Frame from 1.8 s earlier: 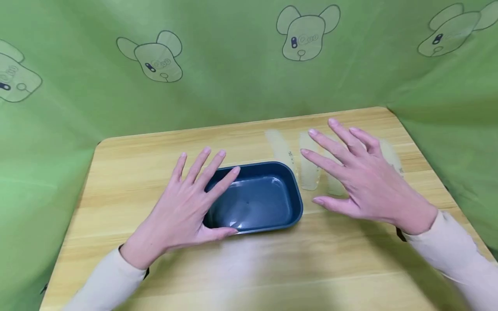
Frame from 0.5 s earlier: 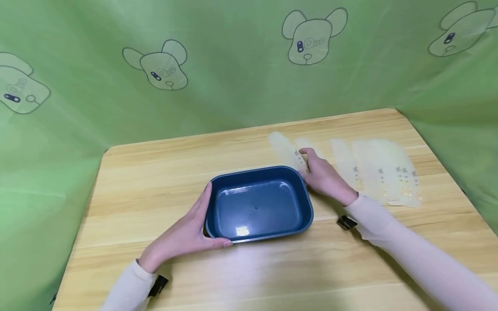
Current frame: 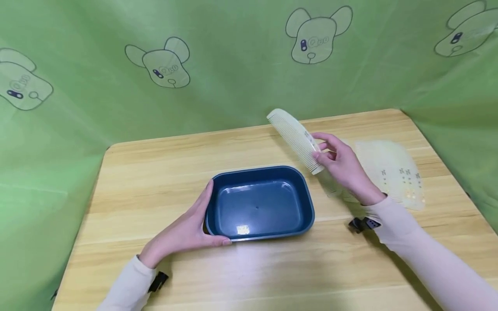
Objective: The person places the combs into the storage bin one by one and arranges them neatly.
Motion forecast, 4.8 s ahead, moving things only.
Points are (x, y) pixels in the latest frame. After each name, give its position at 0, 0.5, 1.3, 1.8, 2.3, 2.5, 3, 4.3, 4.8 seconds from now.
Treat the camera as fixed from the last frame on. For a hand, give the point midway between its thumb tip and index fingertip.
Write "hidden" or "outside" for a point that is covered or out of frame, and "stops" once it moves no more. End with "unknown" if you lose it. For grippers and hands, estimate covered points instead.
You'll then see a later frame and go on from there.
translucent cream comb: (296, 141) (278, 157) (259, 199) (259, 211) (257, 217) (258, 218) stops
right hand: (322, 146) (310, 159) (289, 190) (284, 199) (281, 204) (283, 205) (284, 208) (295, 184) (315, 165)

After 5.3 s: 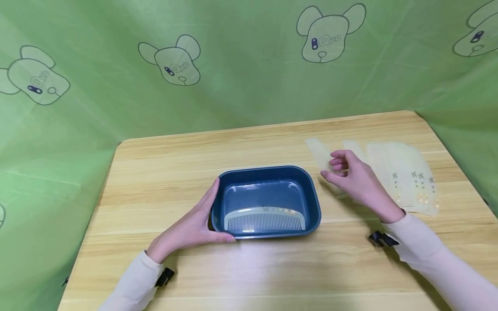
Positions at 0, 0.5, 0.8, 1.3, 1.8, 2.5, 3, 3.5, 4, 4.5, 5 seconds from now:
translucent cream comb: (324, 162) (324, 162) (326, 165) (323, 160) (323, 167) (311, 159) (288, 181) (271, 197) (265, 205) (266, 214) (267, 218)
right hand: (336, 163) (344, 177) (345, 170) (342, 169) (344, 164) (339, 160) (322, 174) (303, 186) (294, 194) (292, 200) (292, 208)

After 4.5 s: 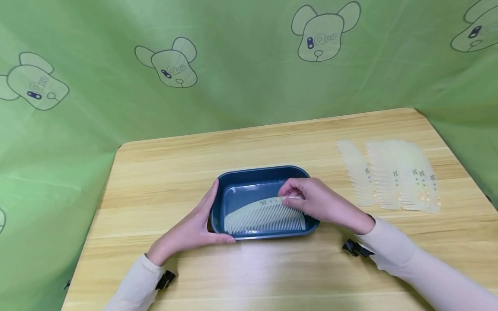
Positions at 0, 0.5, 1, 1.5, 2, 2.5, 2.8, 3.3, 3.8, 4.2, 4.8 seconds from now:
right hand: (292, 200) (292, 208) (293, 212) (295, 207) (307, 185) (330, 165) (344, 160) (359, 158) (365, 159) (368, 164) (370, 170)

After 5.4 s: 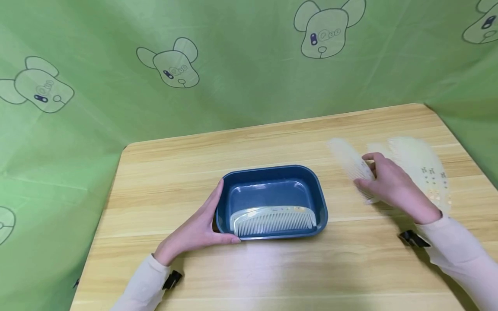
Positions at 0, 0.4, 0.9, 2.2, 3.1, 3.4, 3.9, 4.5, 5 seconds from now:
translucent cream comb: (354, 167) (353, 168) (343, 165) (288, 189) (269, 212) (269, 217) (271, 221) stops
right hand: (371, 167) (371, 164) (365, 163) (314, 180) (287, 198) (287, 203) (288, 206) (286, 200) (299, 184)

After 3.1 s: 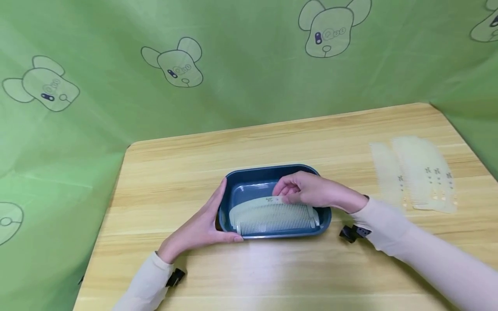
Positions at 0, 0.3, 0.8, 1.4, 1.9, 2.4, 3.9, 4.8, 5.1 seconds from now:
right hand: (290, 198) (290, 203) (291, 206) (289, 200) (302, 184) (321, 172) (392, 162) (402, 183) (395, 182)

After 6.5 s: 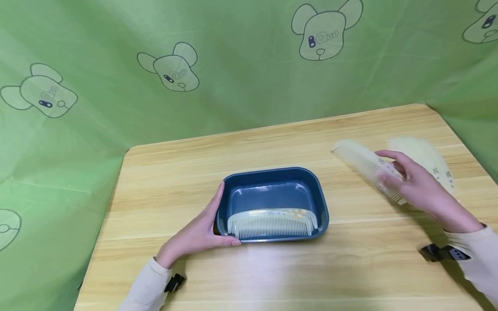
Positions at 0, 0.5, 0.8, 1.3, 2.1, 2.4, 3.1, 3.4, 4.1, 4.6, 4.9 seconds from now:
translucent cream comb: (370, 168) (362, 165) (355, 166) (338, 170) (307, 180) (298, 186) (279, 197) (273, 203) (270, 221) stops
right hand: (387, 162) (381, 160) (375, 161) (361, 165) (330, 174) (321, 178) (301, 190) (293, 195) (289, 212) stops

